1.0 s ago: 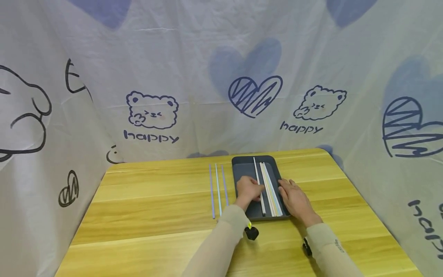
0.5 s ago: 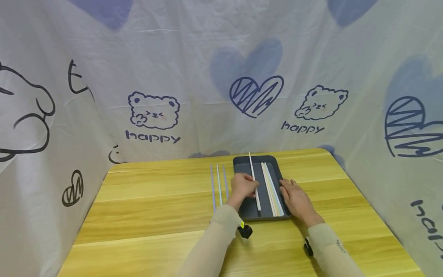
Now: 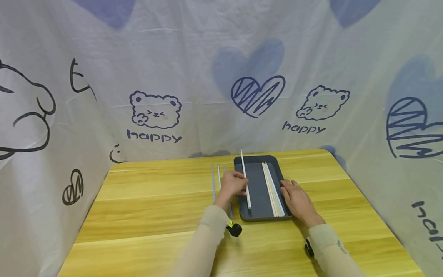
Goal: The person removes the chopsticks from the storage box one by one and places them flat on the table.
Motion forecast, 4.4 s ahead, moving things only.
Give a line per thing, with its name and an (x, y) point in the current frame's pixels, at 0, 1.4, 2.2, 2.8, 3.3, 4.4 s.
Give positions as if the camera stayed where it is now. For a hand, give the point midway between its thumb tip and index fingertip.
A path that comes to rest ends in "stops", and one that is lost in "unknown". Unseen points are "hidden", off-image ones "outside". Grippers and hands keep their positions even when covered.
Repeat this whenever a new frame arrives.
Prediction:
pale pink chopstick: (246, 179) (215, 185) (207, 190) stops
left hand: (244, 177) (215, 183) (207, 189) (207, 190) (208, 189) (225, 178)

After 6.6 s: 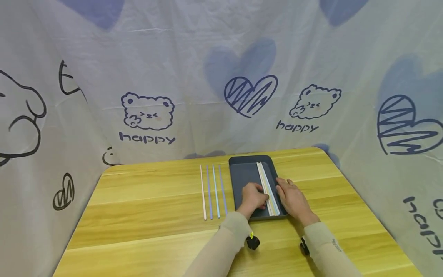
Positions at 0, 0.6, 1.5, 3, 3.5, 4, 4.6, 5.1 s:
pale pink chopstick: (264, 189) (263, 189) (260, 189) (231, 178) (214, 180) (200, 184) (197, 190) (196, 191)
left hand: (262, 191) (261, 192) (259, 193) (230, 180) (214, 183) (201, 187) (198, 191) (197, 192)

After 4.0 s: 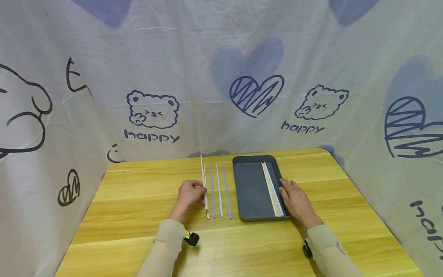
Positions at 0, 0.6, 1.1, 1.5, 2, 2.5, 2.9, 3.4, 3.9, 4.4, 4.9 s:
left hand: (205, 186) (202, 190) (200, 191) (200, 192) (200, 192) (200, 193) (199, 187) (214, 178) (235, 174) (249, 176) (263, 185)

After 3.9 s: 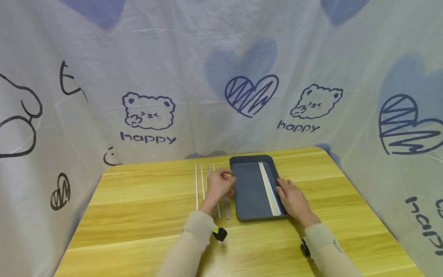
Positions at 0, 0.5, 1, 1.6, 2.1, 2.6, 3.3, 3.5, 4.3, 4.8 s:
pale pink chopstick: hidden hidden hidden (266, 189) (265, 188) (265, 189) (263, 189) (262, 189) (258, 184) (247, 178)
left hand: (232, 174) (246, 176) (260, 185) (263, 190) (262, 190) (263, 192) (262, 194) (261, 193) (257, 187) (245, 182)

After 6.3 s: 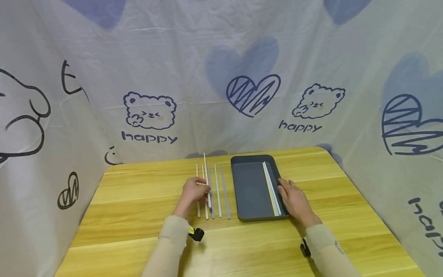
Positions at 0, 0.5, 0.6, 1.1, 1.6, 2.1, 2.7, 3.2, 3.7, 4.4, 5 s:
pale pink chopstick: (207, 181) (197, 185) (196, 185) (192, 189) stops
left hand: (208, 183) (199, 187) (197, 188) (193, 192) (191, 193) (191, 193) (191, 191) (200, 185) (219, 181) (245, 178) (263, 187)

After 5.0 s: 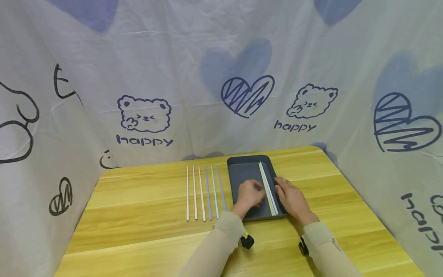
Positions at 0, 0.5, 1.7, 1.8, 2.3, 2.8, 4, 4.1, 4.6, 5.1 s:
yellow chopstick: (265, 189) (265, 189) (265, 190) (264, 190) (263, 190) (259, 189) (238, 180) (236, 180) (223, 180) (208, 182)
left hand: (259, 187) (262, 190) (263, 192) (262, 192) (262, 194) (260, 191) (238, 182) (235, 182) (222, 182) (209, 183)

